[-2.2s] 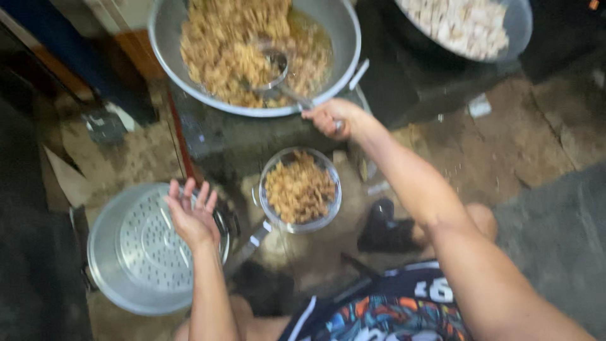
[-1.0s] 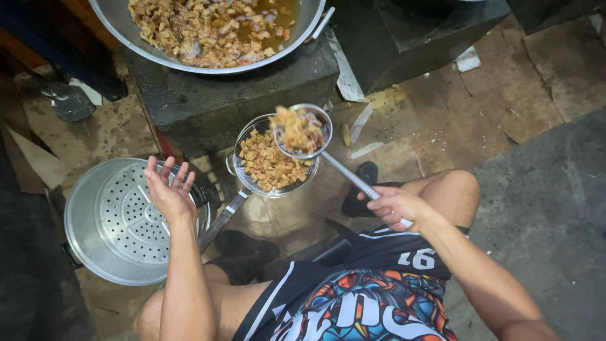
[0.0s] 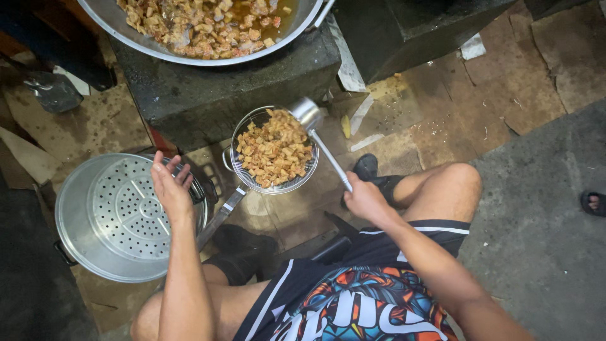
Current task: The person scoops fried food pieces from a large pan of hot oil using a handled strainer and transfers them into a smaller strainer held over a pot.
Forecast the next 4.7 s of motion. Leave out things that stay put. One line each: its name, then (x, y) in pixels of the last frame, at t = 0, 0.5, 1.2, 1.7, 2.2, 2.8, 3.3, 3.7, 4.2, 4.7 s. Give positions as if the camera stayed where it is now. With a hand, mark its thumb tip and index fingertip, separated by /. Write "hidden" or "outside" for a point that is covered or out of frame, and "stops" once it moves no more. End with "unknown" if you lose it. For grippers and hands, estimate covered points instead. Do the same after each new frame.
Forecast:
steel ladle with long handle: (309, 123) (282, 139) (284, 139) (277, 149) (271, 150) (307, 127) (314, 125) (307, 127) (290, 108) outside
wire strainer with flat handle: (273, 152) (273, 152) (271, 148) (270, 148) (269, 147) (266, 147) (270, 147) (270, 148) (269, 153) (260, 155)
batch of golden fried food pieces: (274, 149) (274, 149) (267, 159) (269, 162) (273, 161) (266, 145) (271, 143) (271, 146) (269, 151) (260, 151)
left hand: (157, 166)/(159, 155) (170, 164)/(168, 154) (224, 218)/(210, 211) (224, 219)/(212, 214) (223, 218)/(210, 210) (226, 220)/(212, 207) (221, 232)/(213, 217) (221, 225)/(214, 211) (216, 156)/(213, 157) (210, 147)/(208, 142)
right hand: (349, 193)/(347, 173) (333, 213)/(333, 185) (334, 218)/(330, 186) (331, 222)/(324, 195) (327, 219)/(322, 193) (339, 209)/(339, 185) (342, 210)/(346, 185) (340, 207)/(344, 182) (381, 204)/(355, 187) (276, 43)/(261, 51)

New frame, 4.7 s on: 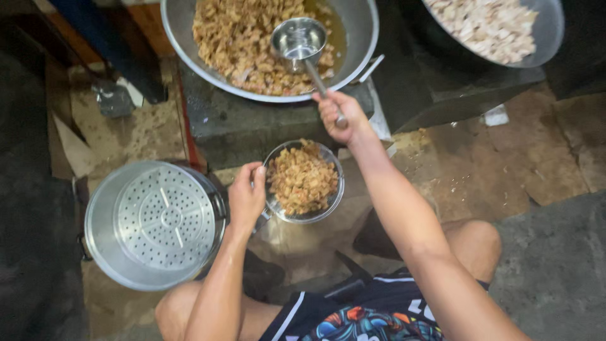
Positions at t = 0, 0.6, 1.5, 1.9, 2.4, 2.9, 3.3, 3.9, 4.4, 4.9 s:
left hand: (261, 169)/(258, 164) (257, 189)/(253, 193) (254, 226)/(243, 241) (251, 227)/(242, 241) (240, 228)/(236, 244) (243, 230)/(238, 244) (241, 231)/(236, 246) (241, 232)/(235, 245) (240, 235)/(235, 251) (240, 235)/(234, 251)
right hand: (330, 89)/(316, 94) (285, 220)/(276, 226) (268, 210)/(261, 221) (253, 217)/(255, 222) (246, 219)/(246, 221) (251, 222)/(252, 223) (249, 223)/(250, 223) (248, 226)/(248, 228) (248, 227)/(248, 230) (246, 228)/(248, 233)

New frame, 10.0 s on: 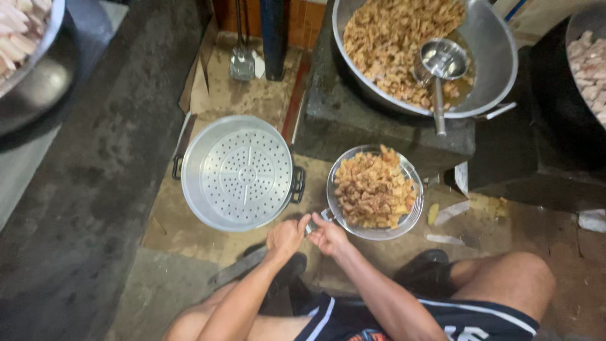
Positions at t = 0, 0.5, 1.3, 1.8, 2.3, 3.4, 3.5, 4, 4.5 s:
steel ladle with long handle: (441, 68) (441, 68) (441, 68) (441, 68) (441, 68) (441, 68) (441, 68) (474, 60) (480, 58)
wire strainer with flat handle: (374, 193) (377, 185) (293, 165) (249, 161) (313, 161) (409, 193) stops
batch of golden fried food pieces: (375, 189) (378, 181) (293, 160) (236, 169) (259, 173) stops
left hand: (309, 216)/(298, 231) (308, 217)/(298, 232) (233, 226)/(234, 238) (230, 233)/(228, 250) (253, 208)/(247, 233) (334, 191)/(328, 186) (348, 168)/(340, 168) (375, 110)/(368, 121) (367, 105)/(362, 115)
right hand: (315, 213)/(316, 218) (316, 214)/(313, 218) (246, 218)/(247, 218) (228, 224)/(239, 221) (256, 206)/(253, 208) (427, 165)/(396, 165) (438, 143)/(409, 147) (486, 120)/(479, 127) (492, 107)/(502, 101)

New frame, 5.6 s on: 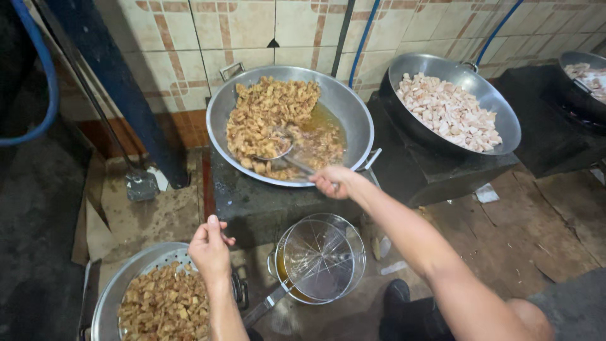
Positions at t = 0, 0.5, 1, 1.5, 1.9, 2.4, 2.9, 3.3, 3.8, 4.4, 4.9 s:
steel ladle with long handle: (278, 150) (308, 155) (341, 191) (346, 255) (350, 253) (342, 236) (362, 227) (315, 135) (249, 126) (318, 113) (330, 129)
wire strainer with flat handle: (319, 259) (319, 259) (319, 259) (319, 259) (319, 259) (308, 264) (320, 262) stops
left hand: (211, 217)/(224, 225) (228, 214)/(227, 215) (235, 213)/(248, 221) (231, 222)/(240, 229) (246, 255)/(239, 258) (253, 319)/(248, 314) (271, 250)/(263, 260) (274, 215)/(279, 224) (266, 222)/(278, 231) (259, 223)/(273, 232) (255, 221)/(270, 228)
right hand: (312, 176)/(317, 178) (342, 203)/(351, 207) (409, 275)/(401, 273) (382, 321)/(383, 320) (379, 319)/(385, 313) (388, 322)/(388, 299) (431, 323)/(416, 325) (358, 195)/(359, 189) (299, 157)/(291, 140) (360, 152)/(366, 141) (347, 169)/(350, 167)

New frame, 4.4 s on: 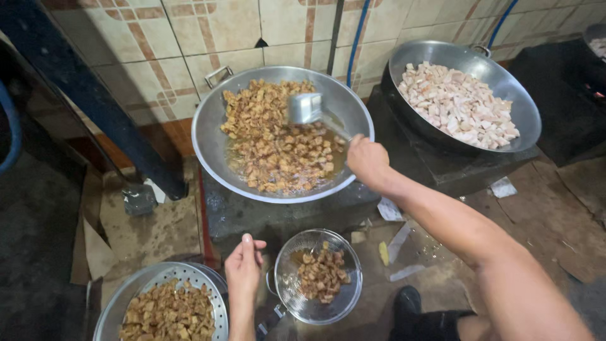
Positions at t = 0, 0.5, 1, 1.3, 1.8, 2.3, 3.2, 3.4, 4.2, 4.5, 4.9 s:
steel ladle with long handle: (309, 110) (323, 126) (289, 150) (261, 152) (284, 151) (318, 174) (346, 266) (356, 262) (335, 255) (327, 255) (343, 252)
left hand: (247, 239)/(264, 246) (241, 238)/(258, 244) (228, 240)/(247, 245) (228, 240)/(246, 244) (231, 233)/(237, 236) (221, 236)/(228, 237) (211, 244)/(217, 244) (212, 244)/(218, 245) stops
right hand: (357, 151)/(363, 139) (344, 169)/(348, 166) (324, 196)/(322, 195) (293, 186)/(302, 185) (320, 199)/(329, 200) (398, 257)/(389, 251) outside outside/(402, 335) outside/(401, 324) (403, 339)/(397, 308) outside/(399, 315)

